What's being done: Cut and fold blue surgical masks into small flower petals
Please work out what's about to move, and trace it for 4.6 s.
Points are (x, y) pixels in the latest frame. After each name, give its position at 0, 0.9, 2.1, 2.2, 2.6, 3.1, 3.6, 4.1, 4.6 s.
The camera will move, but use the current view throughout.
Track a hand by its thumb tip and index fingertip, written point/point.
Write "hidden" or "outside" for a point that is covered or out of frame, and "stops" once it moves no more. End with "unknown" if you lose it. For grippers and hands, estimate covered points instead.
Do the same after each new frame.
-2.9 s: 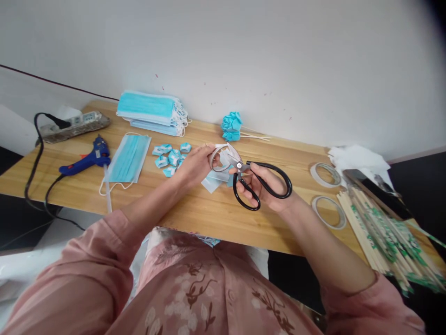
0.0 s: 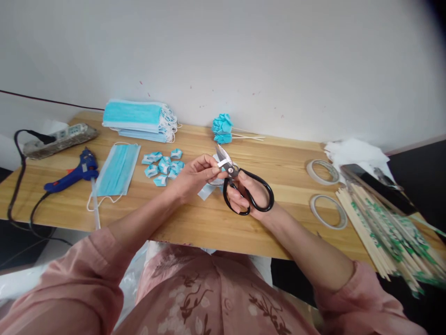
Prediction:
black-handled scissors: (234, 175) (243, 184) (239, 180) (239, 179) (240, 180) (239, 180) (239, 180) (236, 181) (241, 206)
thin white tape roll: (222, 166) (212, 142) (228, 155) (228, 155) (230, 155) (230, 155) (229, 155) (228, 157) (221, 154)
left hand: (222, 167)/(215, 169) (209, 155)/(206, 148) (220, 172)/(215, 168) (220, 173)/(216, 168) (219, 173)/(216, 169) (221, 174)/(215, 170) (220, 173)/(215, 169) (219, 170)/(217, 174) (212, 160)/(209, 167)
right hand: (238, 169)/(220, 181) (261, 190)/(224, 191) (246, 183)/(220, 185) (247, 182)/(219, 185) (247, 182)/(222, 186) (247, 183)/(222, 187) (244, 183)/(222, 188) (238, 184)/(219, 191) (250, 227)/(213, 214)

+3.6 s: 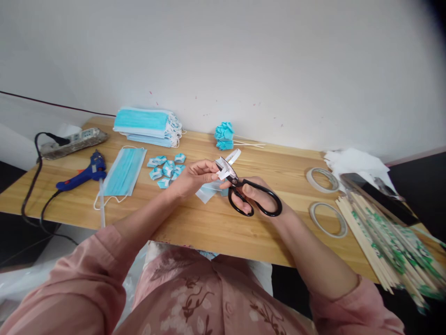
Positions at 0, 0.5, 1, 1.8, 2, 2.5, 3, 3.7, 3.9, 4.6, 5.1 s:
black-handled scissors: (238, 184) (236, 185) (239, 208) (242, 186) (241, 186) (240, 187) (247, 184) (244, 184) (243, 183) (246, 179) (246, 175)
thin white tape roll: (230, 160) (229, 162) (222, 159) (221, 158) (223, 160) (226, 161) (220, 156) (219, 158) (216, 153) stops
left hand: (221, 176)/(216, 173) (220, 174)/(218, 178) (214, 164)/(211, 171) (214, 165)/(212, 172) (216, 167)/(214, 173) (219, 171)/(216, 176) (213, 162)/(212, 165) (212, 163)/(208, 171) (210, 160)/(206, 164) (212, 162)/(206, 162) (208, 158)/(205, 159)
right hand: (243, 187)/(222, 191) (237, 187)/(220, 194) (247, 228)/(213, 216) (245, 190)/(226, 196) (243, 191)/(224, 196) (244, 190)/(224, 195) (248, 189)/(229, 190) (245, 188)/(229, 192) (244, 186)/(229, 190) (247, 180)/(230, 184) (244, 178)/(232, 176)

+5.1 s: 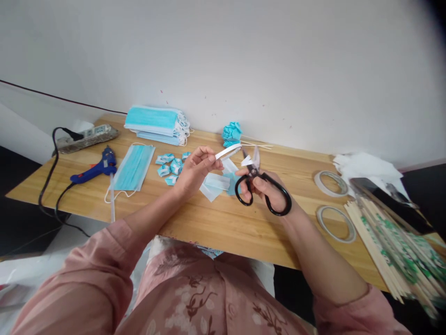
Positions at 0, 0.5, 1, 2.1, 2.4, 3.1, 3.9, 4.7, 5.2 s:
black-handled scissors: (255, 175) (269, 163) (277, 161) (273, 162) (270, 163) (265, 168) (263, 168) (232, 183) (233, 181)
thin white tape roll: (229, 152) (239, 168) (241, 167) (240, 169) (237, 169) (229, 170) (230, 163) (233, 168) (238, 170)
left hand: (218, 157)/(214, 158) (227, 170)/(226, 175) (226, 167)/(221, 166) (226, 166)/(222, 173) (227, 166)/(220, 173) (217, 155)/(211, 162) (214, 157)/(209, 162) (217, 161)/(213, 164) (221, 163)/(216, 168)
right hand: (254, 177)/(240, 176) (248, 170)/(254, 156) (260, 165)/(259, 155) (257, 167)/(256, 158) (255, 166)/(256, 158) (266, 166)/(249, 164) (257, 172)/(245, 168) (231, 182)/(222, 186) (231, 181)/(222, 184)

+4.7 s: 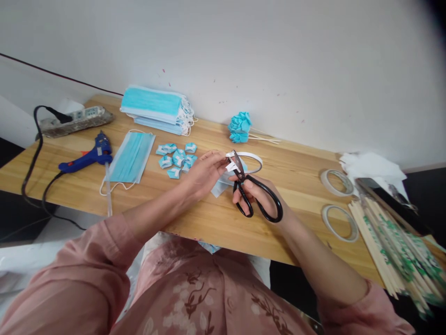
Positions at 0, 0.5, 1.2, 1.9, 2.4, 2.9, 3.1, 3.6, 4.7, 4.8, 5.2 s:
black-handled scissors: (243, 180) (244, 177) (245, 177) (244, 176) (244, 176) (246, 176) (247, 176) (249, 174) (262, 181) (261, 181) (257, 181)
thin white tape roll: (245, 163) (250, 165) (252, 165) (252, 164) (252, 163) (251, 165) (252, 165) (250, 163) (240, 149) (242, 149) (248, 154)
left hand: (226, 154)/(222, 157) (231, 157)/(226, 162) (233, 158)/(226, 163) (235, 157)/(227, 164) (236, 157)/(226, 164) (234, 158)/(226, 164) (235, 156)/(226, 163) (237, 162)/(233, 157) (234, 151)/(226, 161) (234, 151)/(226, 161) (239, 155)/(231, 163)
right hand: (244, 179)/(230, 182) (244, 178)/(231, 180) (246, 177)/(232, 178) (245, 175)/(231, 178) (242, 177)/(229, 178) (244, 178)/(228, 177) (244, 177)/(228, 175) (247, 176)/(230, 176) (269, 187)/(241, 186) (268, 186)/(240, 185) (264, 184)/(238, 186)

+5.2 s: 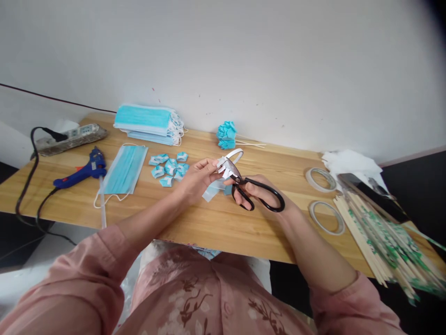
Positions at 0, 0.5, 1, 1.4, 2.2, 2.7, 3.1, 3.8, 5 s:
left hand: (223, 160)/(217, 168) (224, 164)/(219, 171) (226, 165)/(221, 173) (227, 167)/(220, 173) (227, 169)/(223, 172) (225, 168)/(220, 172) (221, 160)/(223, 167) (229, 170)/(228, 172) (219, 160)/(216, 168)

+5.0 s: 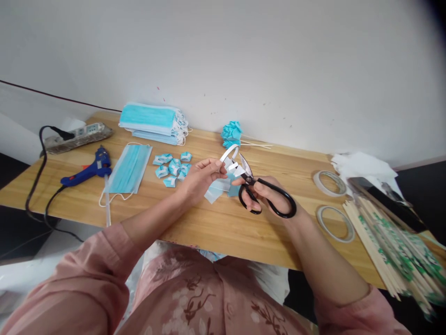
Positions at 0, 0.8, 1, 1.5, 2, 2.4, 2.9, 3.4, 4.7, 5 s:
thin white tape roll: (229, 156) (233, 158) (234, 160) (236, 160) (238, 159) (236, 158) (235, 158) (234, 157) (231, 157) (229, 155)
left hand: (224, 162)/(221, 169) (226, 164)/(224, 173) (227, 166)/(225, 175) (229, 170)/(225, 175) (225, 165)/(225, 167) (224, 164)/(223, 170) (228, 168)/(223, 171) (226, 167)/(223, 169) (224, 163)/(217, 170) (221, 160)/(216, 170)
right hand: (254, 184)/(233, 186) (248, 187)/(229, 192) (247, 187)/(229, 193) (249, 188)/(230, 194) (249, 186)/(228, 189) (246, 188)/(228, 192) (246, 187)/(228, 193) (247, 186)/(225, 191) (265, 187)/(233, 187) (252, 188)/(229, 193)

